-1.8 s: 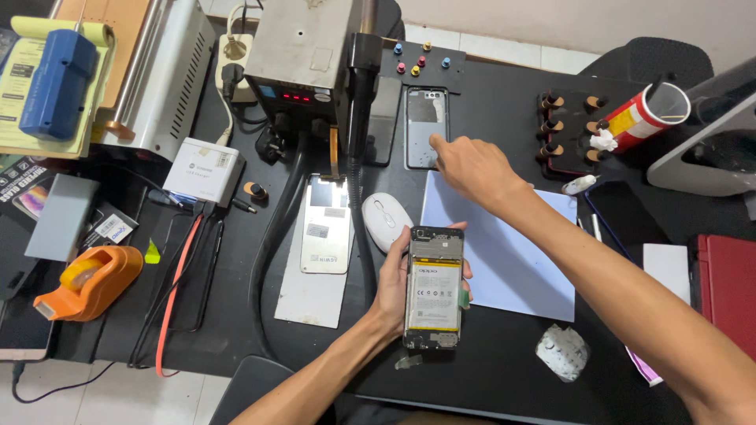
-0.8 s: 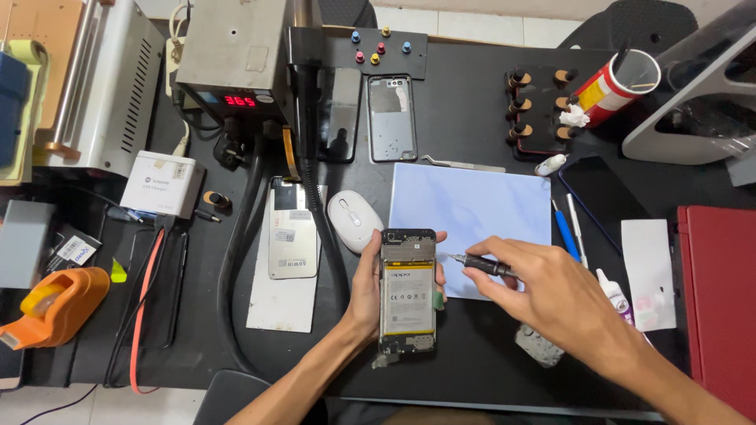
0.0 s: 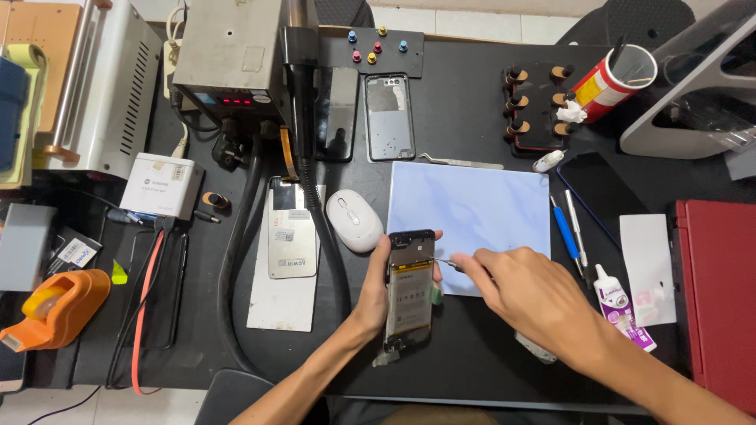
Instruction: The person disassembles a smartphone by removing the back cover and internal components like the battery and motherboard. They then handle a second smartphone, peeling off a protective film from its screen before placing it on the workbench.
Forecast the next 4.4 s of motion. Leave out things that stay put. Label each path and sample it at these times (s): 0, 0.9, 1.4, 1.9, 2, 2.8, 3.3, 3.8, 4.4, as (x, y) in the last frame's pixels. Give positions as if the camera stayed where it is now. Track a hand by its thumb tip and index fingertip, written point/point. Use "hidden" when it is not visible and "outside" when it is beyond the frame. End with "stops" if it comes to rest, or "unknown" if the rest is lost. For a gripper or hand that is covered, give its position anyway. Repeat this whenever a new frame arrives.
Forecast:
metal motherboard cover plate: (412, 248) (411, 245) (410, 243) (401, 238) (401, 238) (400, 238) (413, 251) stops
left hand: (382, 235)/(442, 234) (386, 235)/(437, 235) (381, 234)/(435, 234) (372, 228)/(430, 227) (372, 226)/(430, 227) (370, 223)/(437, 229) (377, 237)/(438, 268) (387, 244)/(439, 269) (391, 243)/(434, 276)
right hand: (464, 268)/(480, 274) (454, 272)/(470, 245) (445, 278)/(459, 237) (437, 192)/(448, 185) (427, 174)/(433, 161) (403, 147)/(417, 135) (439, 277)/(432, 228) (436, 279)/(434, 236) (440, 287)/(433, 236)

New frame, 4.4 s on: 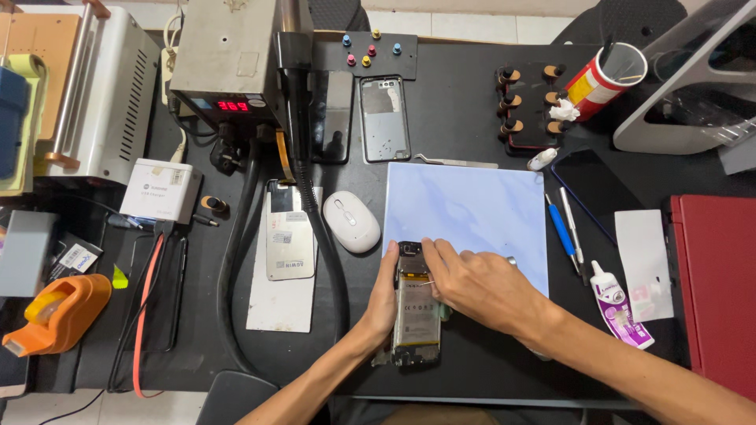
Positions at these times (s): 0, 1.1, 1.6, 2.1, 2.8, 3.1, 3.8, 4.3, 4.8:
opened smartphone chassis: (417, 303) (413, 293) (412, 291) (411, 299) (417, 307) (414, 303) (412, 301) (396, 283) (394, 286)
precision screwdriver: hidden (458, 172) (481, 206) (509, 249) (483, 288) (467, 293) (458, 271) (458, 297) (436, 312)
metal motherboard cover plate: (412, 257) (421, 136) (381, 102) (383, 111) stops
yellow-edged phone battery: (418, 312) (414, 300) (412, 298) (411, 308) (418, 314) (414, 312) (414, 310) (398, 292) (398, 294)
black phone speaker module: (417, 354) (413, 345) (410, 343) (407, 352) (412, 355) (412, 352) (411, 349) (410, 330) (405, 336)
left hand: (391, 245)/(434, 276) (382, 233)/(447, 243) (381, 230)/(448, 238) (378, 237)/(450, 249) (390, 251)/(449, 264) (387, 247)/(441, 254) (388, 253)/(429, 276) (359, 240)/(413, 237) (361, 254)/(408, 246)
right hand: (440, 287)/(432, 237) (426, 128)/(418, 127) (401, 104)/(404, 93) (470, 248)/(469, 237) (447, 289)/(449, 275) (430, 290)/(428, 272) (420, 282)/(428, 270) (416, 296)/(427, 272) (413, 290)/(425, 289)

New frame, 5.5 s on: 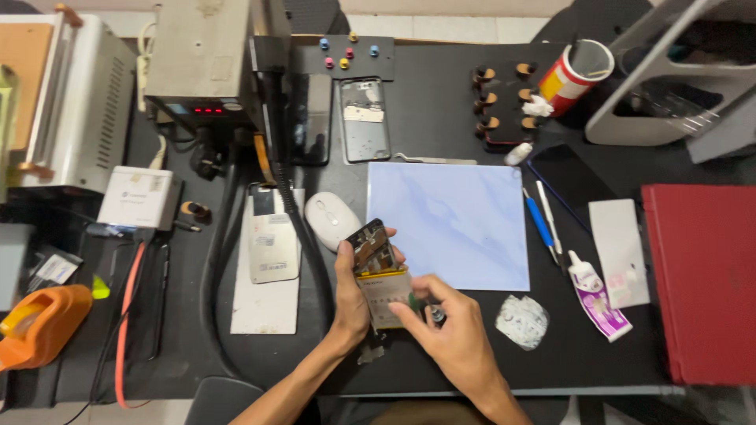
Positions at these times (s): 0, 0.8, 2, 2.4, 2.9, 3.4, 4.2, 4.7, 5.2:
opened smartphone chassis: (382, 274) (447, 275) (442, 246) (431, 246) (427, 241) stops
precision screwdriver: (437, 316) (653, 240) hidden hidden (590, 214) (570, 229) (502, 251) (498, 253) (486, 258)
yellow-edged phone battery: (387, 299) (614, 222) (613, 234) stops
black phone speaker module: (423, 327) (463, 327) (489, 259) (481, 251) (478, 241) stops
left hand: (342, 244)/(392, 238) (428, 211)/(468, 240) (414, 219)/(396, 195) (419, 270)/(418, 209) (424, 273)/(415, 212) (426, 273)/(415, 210) stops
right hand: (394, 306)/(409, 288) (628, 225)/(634, 223) (471, 291)/(481, 231) (466, 285)/(469, 227) (591, 214)/(586, 183) (551, 230)/(552, 218) (494, 266)/(521, 245) (487, 266)/(516, 247) (487, 269)/(500, 252)

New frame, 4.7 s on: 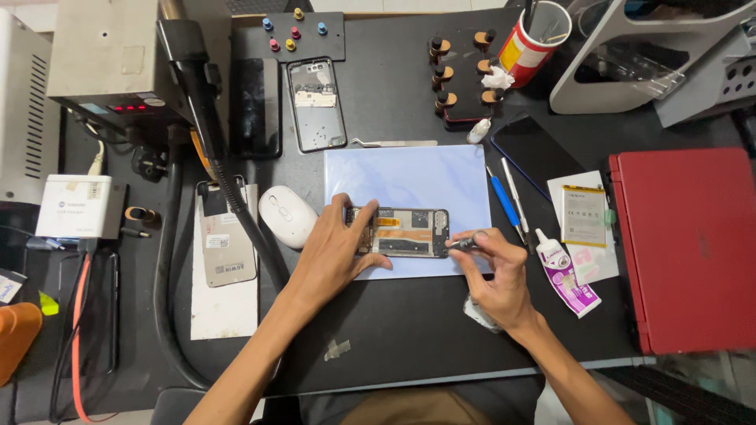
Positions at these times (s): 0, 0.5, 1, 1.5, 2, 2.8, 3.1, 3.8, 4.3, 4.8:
precision screwdriver: (465, 243) (452, 250) (453, 246) (470, 246) (458, 249) (457, 247) (455, 247) (485, 238) (480, 235) (499, 215)
left hand: (391, 268)/(374, 202) (392, 268)/(373, 203) (392, 267)/(374, 202) (391, 266)/(372, 203) (437, 268)/(436, 236) (438, 264)/(441, 241) (441, 265)/(440, 241) (426, 251)/(423, 244) (309, 144)/(312, 138) (392, 211)/(383, 167)
right hand: (456, 256)/(482, 236) (454, 261)/(464, 244) (460, 254)/(467, 244) (459, 250)/(478, 238) (458, 258)/(480, 247) (463, 255)/(479, 250) (464, 257)/(477, 247) (499, 242)/(525, 231) (499, 229)/(522, 217) (494, 224)/(501, 206)

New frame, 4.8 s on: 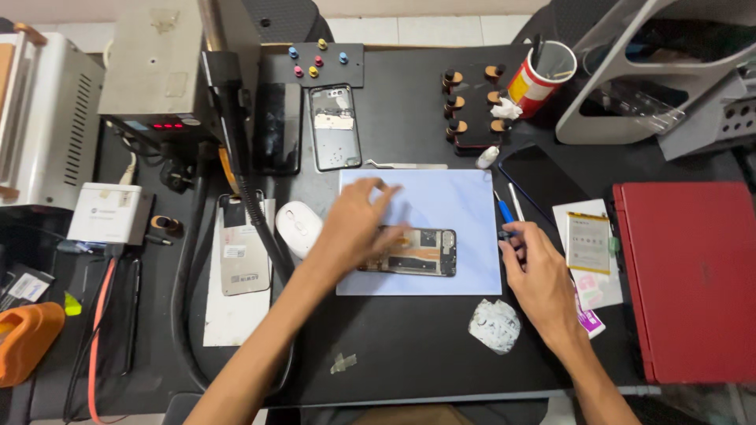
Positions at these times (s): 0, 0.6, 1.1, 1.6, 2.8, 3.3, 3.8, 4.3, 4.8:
opened smartphone chassis: (408, 251) (429, 253) (409, 317) (413, 324) (410, 320) stops
precision screwdriver: (507, 237) (508, 248) (509, 257) stops
black phone speaker module: (449, 253) (466, 242) (438, 267) (432, 274) (429, 274) (430, 271) (437, 281) (436, 280) (435, 271)
left hand: (403, 229)/(397, 187) (424, 287)/(433, 220) (406, 253)/(456, 279) (404, 264)/(449, 315) (393, 263)/(452, 263) (398, 265)/(445, 257) (410, 272)/(454, 271) (410, 269)/(454, 265) (407, 268)/(449, 263)
right hand: (502, 246)/(509, 229) (466, 265)/(482, 236) (442, 285)/(427, 267) (432, 289)/(432, 262) (453, 302)/(464, 278) (449, 296)/(459, 273) (453, 301)/(464, 281) (450, 301)/(461, 281) (449, 294)/(461, 274)

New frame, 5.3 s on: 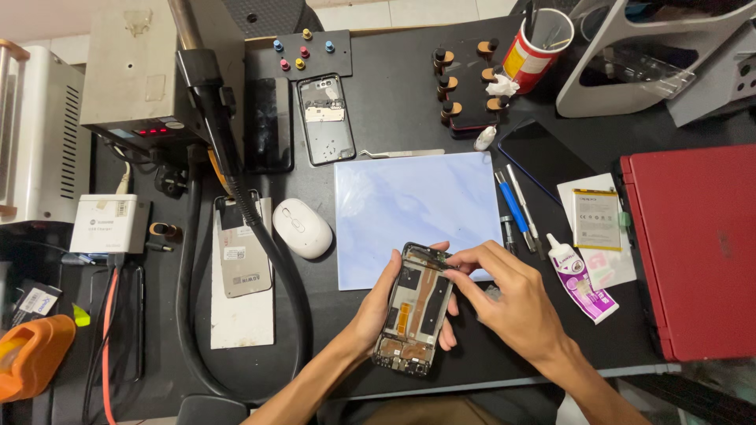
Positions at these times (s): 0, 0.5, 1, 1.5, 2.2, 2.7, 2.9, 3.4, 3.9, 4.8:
opened smartphone chassis: (413, 311) (410, 307) (403, 297) (398, 288) (402, 281) (404, 275) (410, 255) (435, 312) (417, 320) (425, 311)
black phone speaker module: (429, 254) (466, 213) (355, 137) (317, 123) (322, 127) stops
left hand: (393, 251)/(448, 245) (384, 244)/(445, 238) (377, 237)/(436, 230) (368, 228)/(433, 249) (379, 240)/(421, 247) (386, 247)/(403, 246) (415, 288)/(404, 228) (426, 300)/(426, 265) (422, 282)/(419, 269) (434, 297)/(415, 284)
right hand: (451, 278)/(455, 261) (481, 233)/(480, 220) (373, 143)/(372, 135) (335, 128)/(334, 118) (449, 383)/(445, 379) outside/(443, 419) (455, 424)/(450, 415) outside/(555, 424) (466, 286)/(461, 270) (442, 278)/(441, 272)

